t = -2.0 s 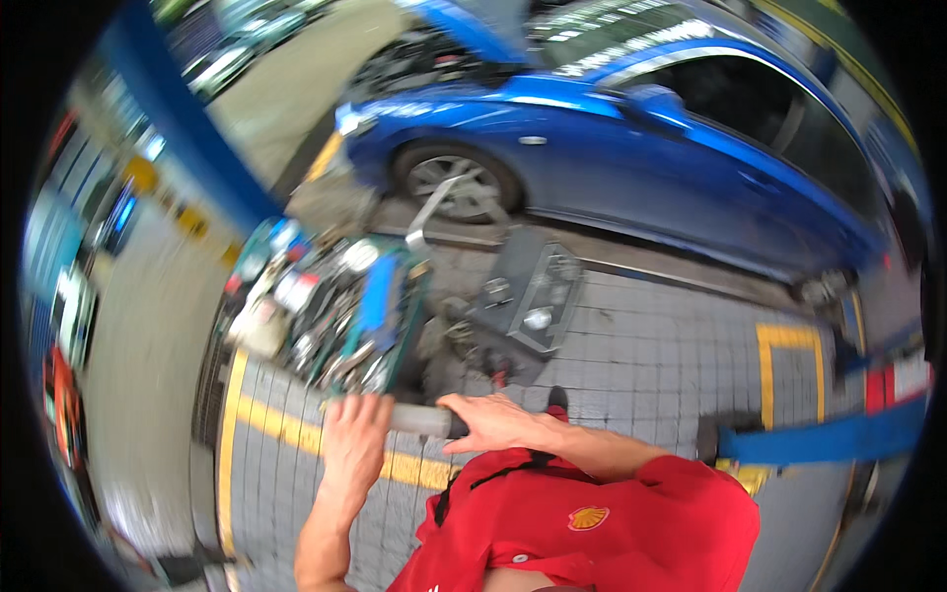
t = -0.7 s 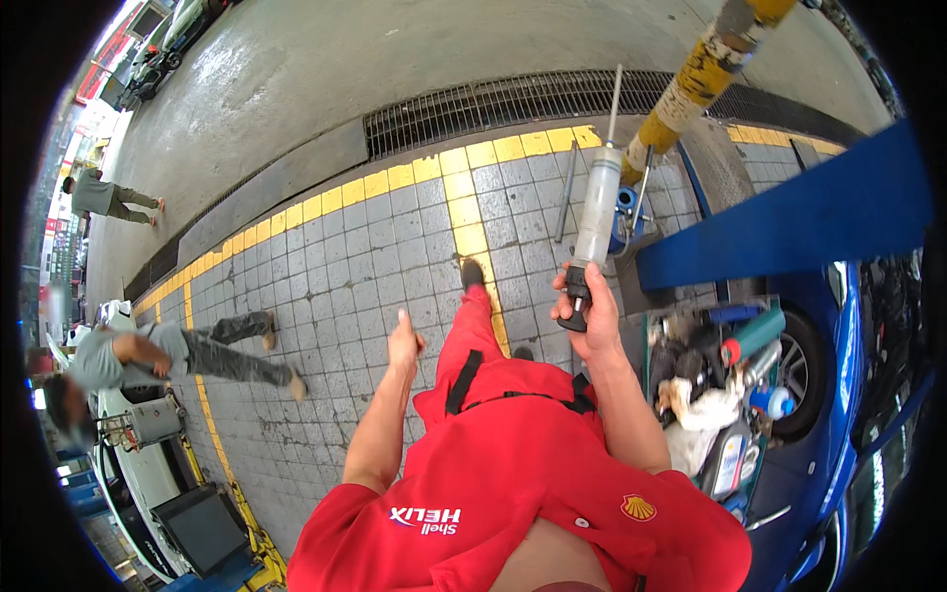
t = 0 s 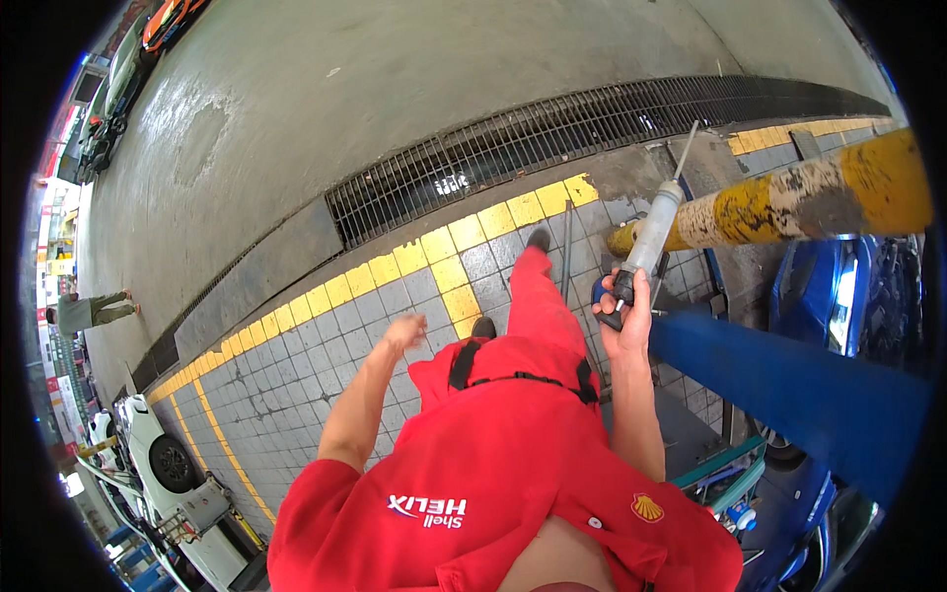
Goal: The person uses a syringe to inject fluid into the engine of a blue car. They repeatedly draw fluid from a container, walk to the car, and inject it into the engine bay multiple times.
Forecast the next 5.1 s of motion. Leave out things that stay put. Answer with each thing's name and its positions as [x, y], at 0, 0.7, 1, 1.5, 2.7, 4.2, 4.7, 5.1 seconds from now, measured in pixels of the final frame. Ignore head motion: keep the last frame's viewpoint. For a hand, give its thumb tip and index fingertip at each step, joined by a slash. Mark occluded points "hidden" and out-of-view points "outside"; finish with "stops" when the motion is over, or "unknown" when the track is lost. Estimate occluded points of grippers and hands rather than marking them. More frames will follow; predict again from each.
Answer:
large translucent syringe with tube and black handle: [653, 237] [758, 88] [780, 90] [806, 119] [891, 342] [895, 381] stops
left hand: [425, 318]/[429, 324] [617, 69]/[606, 82] [714, 57]/[707, 72] [803, 116]/[793, 131] [878, 307]/[870, 306] [886, 310]/[887, 309] [897, 363]/[887, 373] [888, 391]/[886, 397]
right hand: [644, 273]/[618, 273] [742, 95]/[727, 96] [763, 87]/[752, 91] [793, 108]/[783, 112] [889, 333]/[880, 336] [894, 380]/[892, 383] [895, 374]/[892, 378] [894, 379]/[889, 388]

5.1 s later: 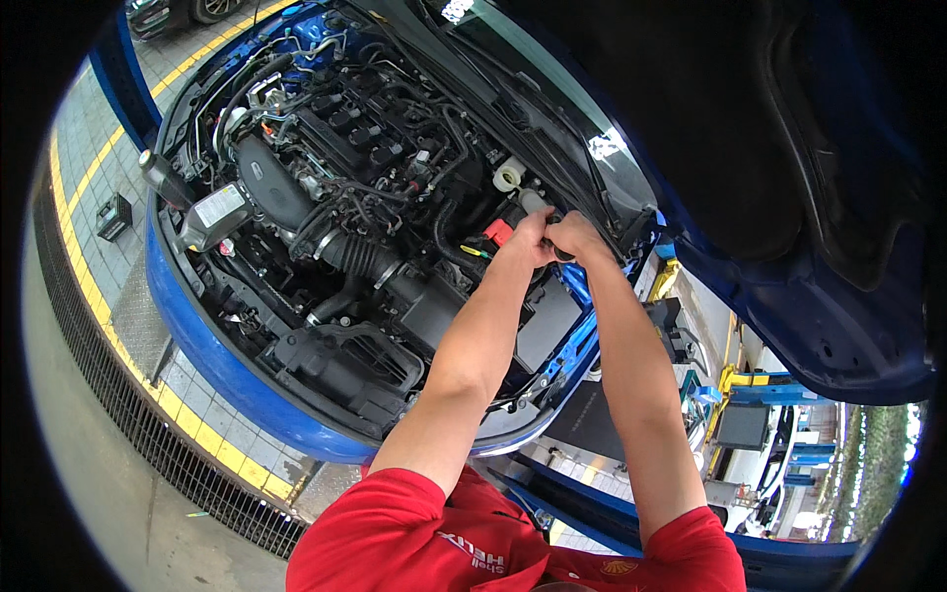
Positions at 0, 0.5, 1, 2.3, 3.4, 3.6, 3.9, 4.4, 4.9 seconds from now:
left hand: [550, 204]/[568, 219] [552, 203]/[564, 213] [548, 208]/[554, 219] [540, 205]/[552, 221] [554, 191]/[566, 199] [561, 202]/[571, 211] [560, 201]/[564, 209] [557, 194]/[558, 202] [565, 200]/[565, 209]
right hand: [549, 228]/[560, 231] [555, 228]/[561, 231] [544, 245]/[557, 239] [547, 233]/[557, 229] [544, 221]/[554, 212] [549, 236]/[557, 225] [550, 233]/[558, 219] [574, 248]/[575, 236] [587, 259]/[601, 250]

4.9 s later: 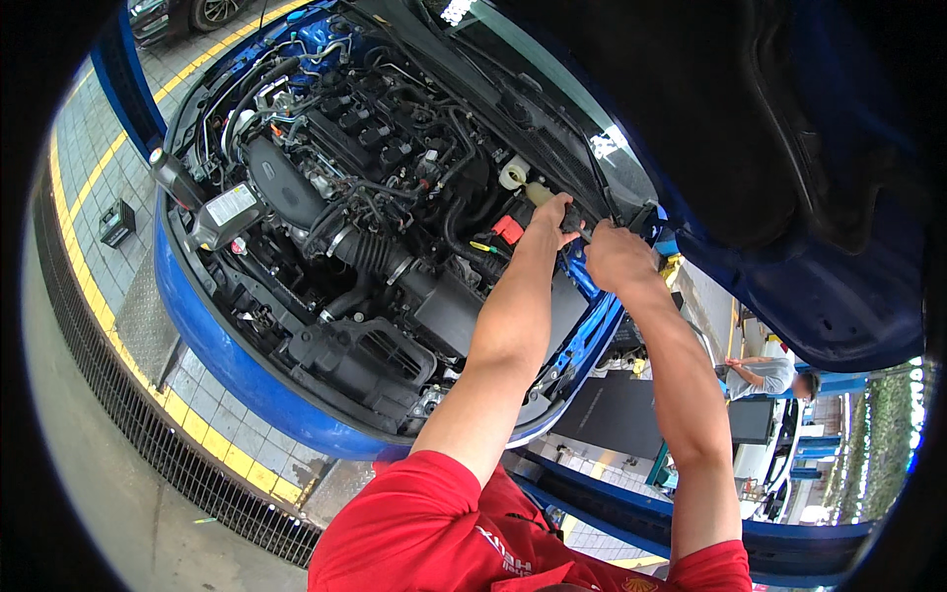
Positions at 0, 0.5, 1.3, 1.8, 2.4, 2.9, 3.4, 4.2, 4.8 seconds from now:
large translucent syringe with tube and black handle: [543, 197] [551, 209] [530, 268] [521, 281] [522, 279] [536, 271] [327, 408] outside outside
left hand: [569, 197]/[569, 205] [578, 207]/[578, 223] [550, 295]/[532, 306] [541, 308]/[516, 308] [540, 310]/[514, 307] [545, 315]/[519, 300] [413, 453]/[368, 443] outside outside
right hand: [594, 248]/[607, 240] [603, 270]/[620, 262] [543, 386]/[546, 380] [520, 394]/[520, 387] [515, 391]/[515, 384] [501, 390]/[498, 383] [445, 469]/[436, 453] outside outside

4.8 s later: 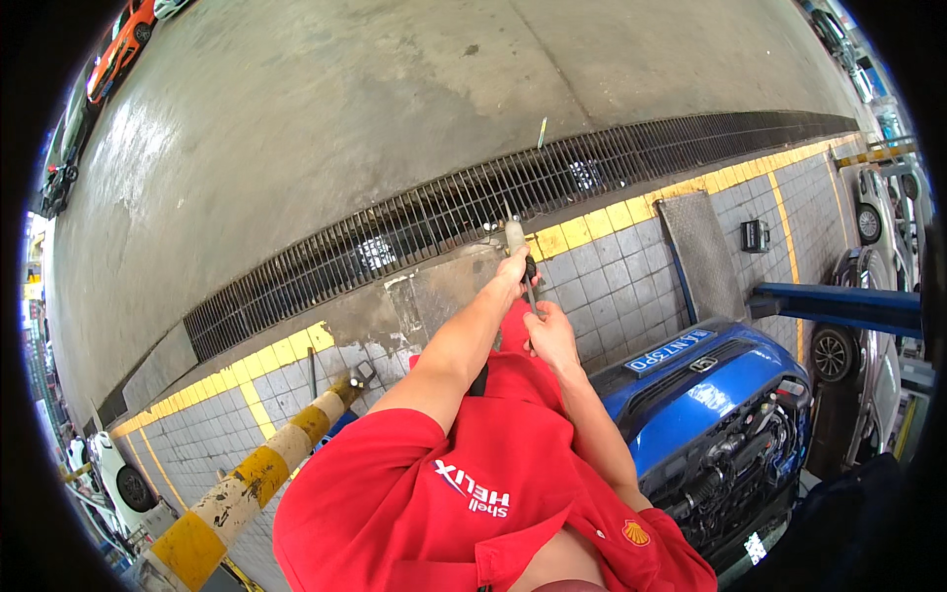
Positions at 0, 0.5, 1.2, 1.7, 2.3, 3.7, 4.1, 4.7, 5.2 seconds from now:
large translucent syringe with tube and black handle: [516, 241] [552, 191] [585, 156] [585, 128] [592, 130] [594, 122] [596, 119] [596, 112] [598, 137]
left hand: [528, 243]/[532, 256] [560, 201]/[561, 214] [590, 170]/[581, 182] [591, 147]/[582, 158] [594, 144]/[586, 155] [594, 141]/[588, 152] [574, 122]/[567, 135] [594, 128]/[585, 145] [585, 168]/[582, 170]
right hand: [530, 314]/[538, 304] [563, 231]/[560, 231] [595, 165]/[595, 179] [589, 134]/[593, 144] [591, 125]/[595, 137] [600, 118]/[600, 134] [594, 110]/[594, 124] [597, 124]/[596, 138] [560, 169]/[583, 177]

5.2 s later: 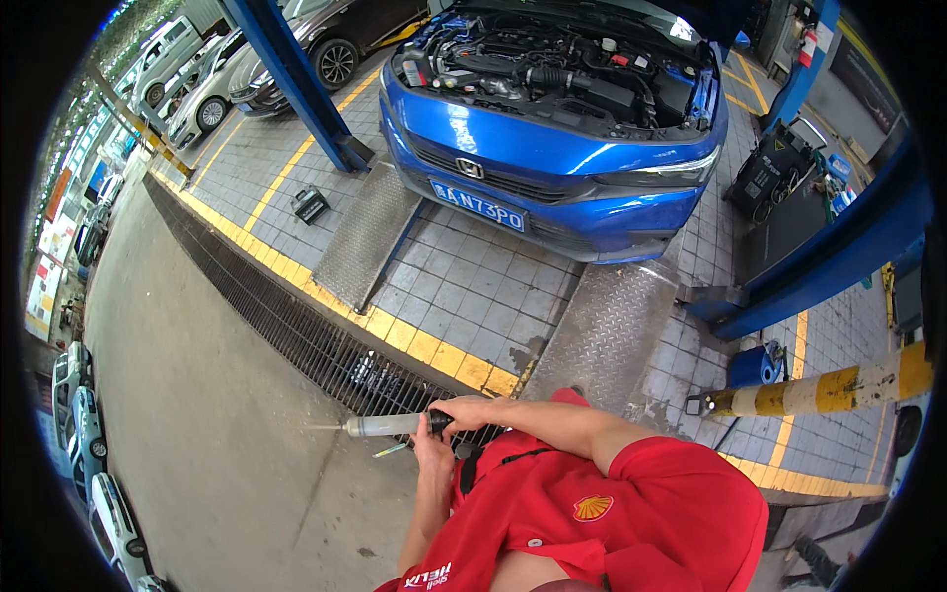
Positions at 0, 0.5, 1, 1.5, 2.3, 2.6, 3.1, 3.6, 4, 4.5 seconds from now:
large translucent syringe with tube and black handle: [386, 425] [474, 369] [577, 222] [696, 139] [691, 64] [680, 59] [671, 60] [657, 54] [653, 51] [632, 27]
left hand: [423, 414]/[423, 412] [521, 355]/[496, 349] [612, 230]/[589, 222] [655, 160]/[651, 163] [597, 106]/[589, 108] [582, 106]/[571, 101] [580, 111]/[569, 105] [578, 112]/[569, 109] stops
right hand: [448, 435]/[433, 409] [527, 367]/[509, 344] [597, 246]/[593, 224] [696, 164]/[699, 164] [697, 84]/[699, 88] [686, 75]/[690, 79] [679, 71]/[685, 76] [667, 60]/[673, 66] [663, 52]/[669, 60] [649, 23]/[647, 33]

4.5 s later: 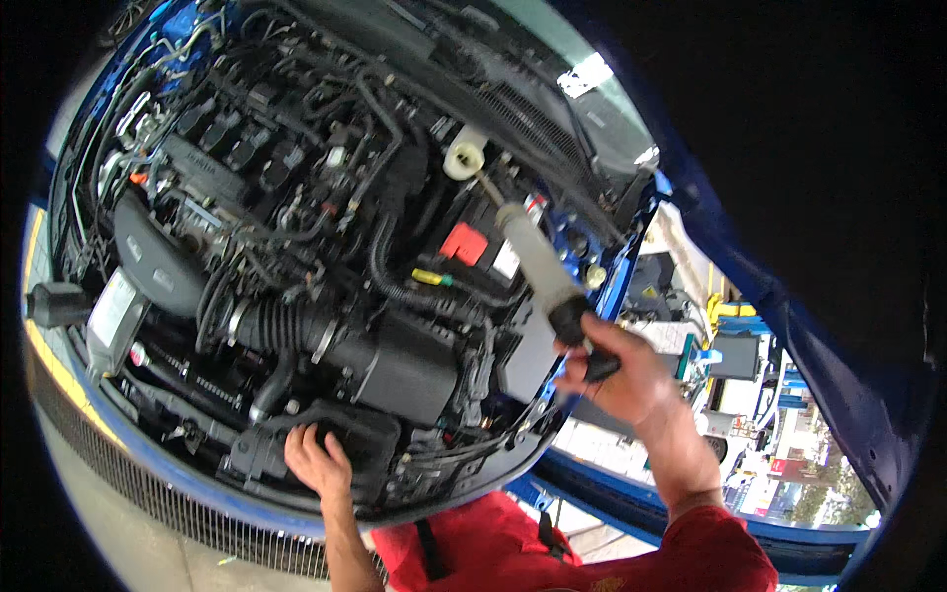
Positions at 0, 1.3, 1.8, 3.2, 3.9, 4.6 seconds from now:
large translucent syringe with tube and black handle: [539, 262] [492, 233] [503, 219] [522, 219] [516, 276] [482, 292]
left hand: [326, 435]/[309, 426] [353, 406]/[339, 393] [538, 230]/[540, 247] [539, 205]/[544, 217] [536, 277]/[531, 284] [506, 322]/[470, 328]
right hand: [594, 316]/[566, 328] [504, 263]/[495, 272] [532, 262]/[525, 277] [603, 371]/[596, 336] [564, 460]/[552, 427] [486, 448]/[477, 439]

